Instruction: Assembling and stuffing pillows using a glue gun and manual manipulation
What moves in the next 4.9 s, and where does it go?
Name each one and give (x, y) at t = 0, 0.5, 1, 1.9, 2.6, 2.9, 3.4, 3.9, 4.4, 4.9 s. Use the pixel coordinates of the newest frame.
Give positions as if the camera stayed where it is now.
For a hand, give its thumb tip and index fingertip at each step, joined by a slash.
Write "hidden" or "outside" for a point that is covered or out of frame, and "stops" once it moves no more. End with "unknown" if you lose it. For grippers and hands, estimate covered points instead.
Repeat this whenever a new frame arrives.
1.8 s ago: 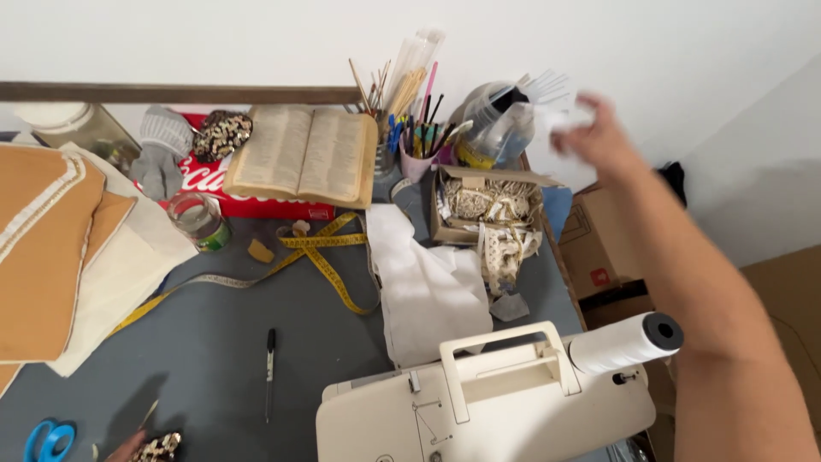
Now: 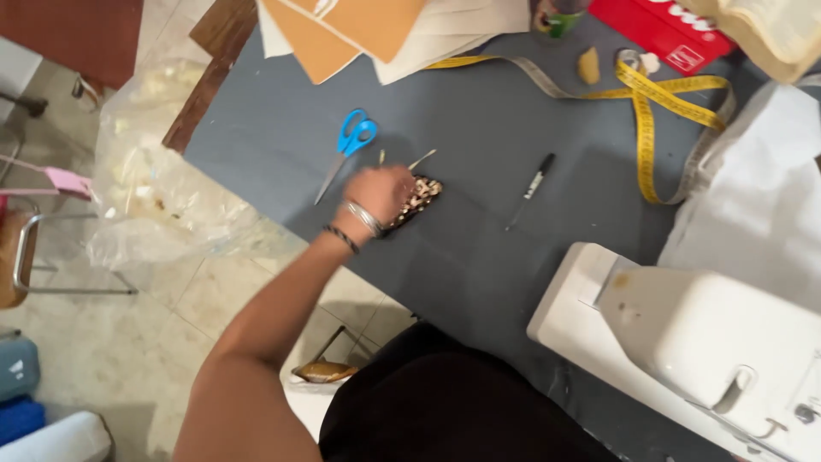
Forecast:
blue-handled scissors: (346, 149) (328, 158) outside outside outside outside outside outside outside outside
left hand: (406, 188)/(407, 184) (326, 178)/(315, 179) outside outside outside outside outside outside outside outside

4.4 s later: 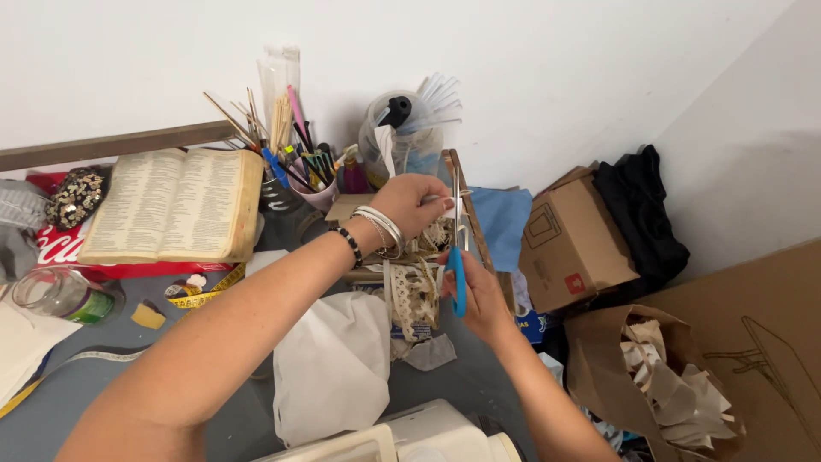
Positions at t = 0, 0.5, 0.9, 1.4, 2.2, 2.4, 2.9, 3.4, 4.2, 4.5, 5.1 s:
blue-handled scissors: (457, 252) (498, 256) (448, 253) (435, 241) (431, 239) (425, 239) (424, 234) (417, 227) (525, 376) (482, 359) (484, 365)
long white fabric strip: (387, 154) (376, 157) (377, 170) (367, 181) (372, 194) (371, 194) (374, 189) (379, 181) (425, 195) (425, 195) hidden
small white fabric piece: hidden hidden hidden hidden hidden hidden hidden hidden (277, 252) (145, 349) outside
left hand: (448, 204)/(453, 202) (412, 225)/(410, 198) (375, 218)/(356, 180) (357, 231)/(366, 189) (352, 244)/(376, 202) (353, 247)/(375, 203) (354, 241)/(373, 196) (357, 234)/(374, 192) (261, 269)/(270, 244) (105, 379)/(145, 346) outside
right hand: (447, 270)/(436, 265) (485, 277)/(470, 264) (448, 281)/(437, 275) (436, 265)/(423, 266) (434, 262)/(421, 267) (426, 260)/(416, 270) (419, 254)/(420, 271) (417, 249)/(412, 263) (532, 400)/(524, 367) (515, 409)/(508, 390) outside

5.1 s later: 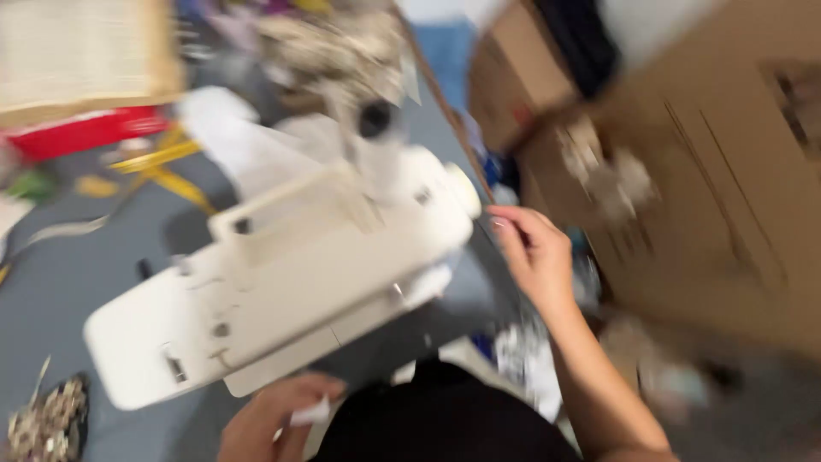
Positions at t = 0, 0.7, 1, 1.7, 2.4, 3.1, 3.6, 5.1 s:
small white fabric piece: (309, 415) outside outside outside outside outside outside outside
left hand: (298, 414)/(329, 408) outside outside outside outside outside outside outside
right hand: (496, 234)/(487, 224) outside outside outside outside outside outside outside

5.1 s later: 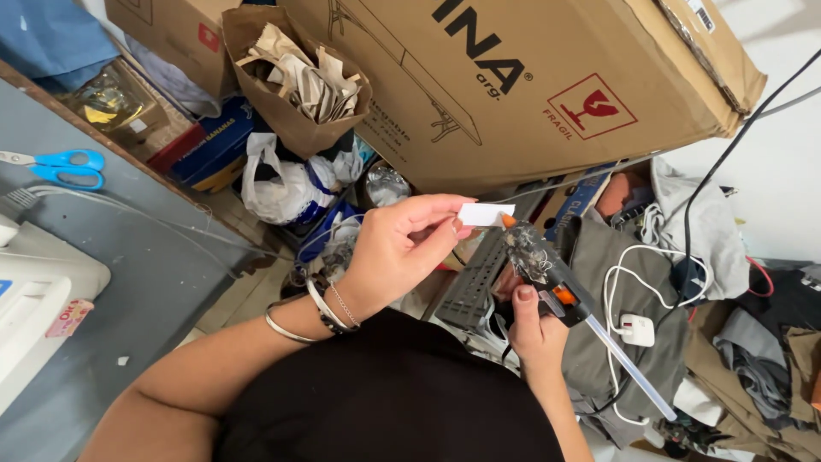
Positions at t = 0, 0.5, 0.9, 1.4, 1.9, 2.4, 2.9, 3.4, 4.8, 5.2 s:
small white fabric piece: (486, 214) (498, 211) (501, 210) (500, 215) (501, 214) (507, 218) (512, 218) (521, 217) (423, 184) (380, 202)
black and orange glue gun: (544, 269) (547, 266) (534, 266) (529, 277) (541, 278) (565, 274) (558, 274) (536, 278) (548, 299) (608, 231)
left hand: (460, 223)/(473, 204) (469, 223)/(483, 201) (468, 225)/(487, 201) (469, 228)/(487, 203) (472, 228)/(488, 202) (476, 227)/(495, 204) (483, 228)/(502, 204) (490, 229)/(509, 203) (401, 196)/(408, 167) (358, 215)/(367, 185)
right hand: (523, 280)/(500, 292) (525, 276)/(503, 269) (513, 274)/(499, 281) (508, 284)/(506, 294) (515, 287)/(514, 291) (548, 280)/(533, 283) (528, 283)/(526, 285) (517, 285)/(519, 288) (553, 311)/(557, 287) (593, 254)/(630, 232)

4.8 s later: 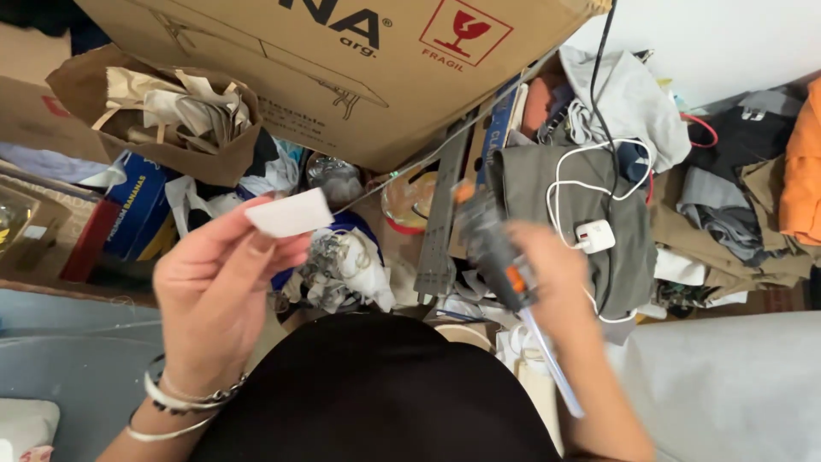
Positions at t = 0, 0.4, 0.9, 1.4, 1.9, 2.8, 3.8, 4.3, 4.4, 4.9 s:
small white fabric piece: (290, 213) (261, 245) (219, 252) (220, 396) outside outside outside outside outside outside
black and orange glue gun: (494, 250) (538, 150) (528, 147) (528, 147) hidden hidden hidden hidden hidden hidden
left hand: (267, 239)/(267, 201) (240, 272)/(241, 233) (193, 278)/(213, 245) outside/(168, 440) outside outside outside outside outside outside
right hand: (502, 262)/(497, 237) (530, 180)/(558, 142) (509, 185)/(520, 146) (276, 344)/(265, 344) outside outside outside outside outside outside

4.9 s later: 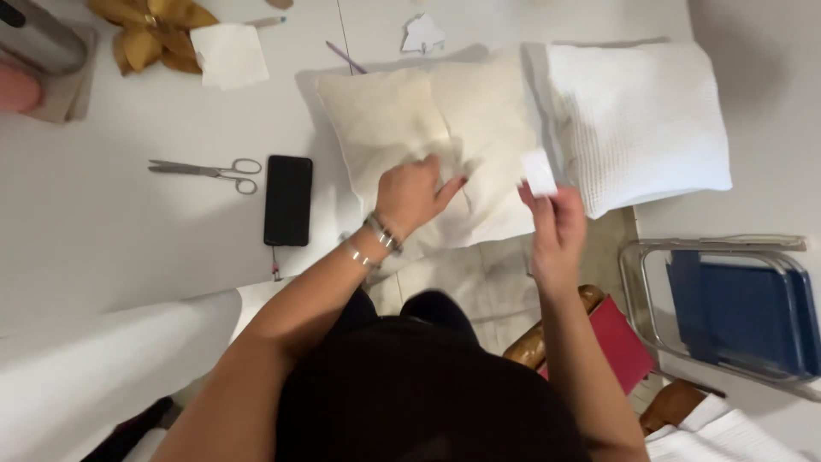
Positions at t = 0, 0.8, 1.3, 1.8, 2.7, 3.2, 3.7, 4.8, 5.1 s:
small white fabric piece: (539, 173) (465, 102) (464, 110) (446, 118) (448, 129) (445, 131) (450, 135) (448, 133) hidden
cream pillow: (434, 151) (429, 163) (430, 160) (430, 151) (429, 147) (430, 149) (430, 150) (421, 157) (418, 163)
left hand: (461, 182)/(432, 182) (441, 161)/(430, 113) (439, 163)/(427, 113) (441, 162)/(424, 114) (444, 171)/(426, 114) (446, 172)/(436, 115) (446, 162)/(440, 121) (460, 164)/(461, 141) (458, 173)/(458, 140)
right hand: (545, 193)/(544, 193) (479, 115)/(481, 115) (484, 116)/(493, 117) (471, 122)/(478, 130) (466, 144)/(472, 145) (458, 141)/(465, 149) (457, 141)/(468, 142) (471, 131)/(442, 130) (442, 139)/(442, 124)

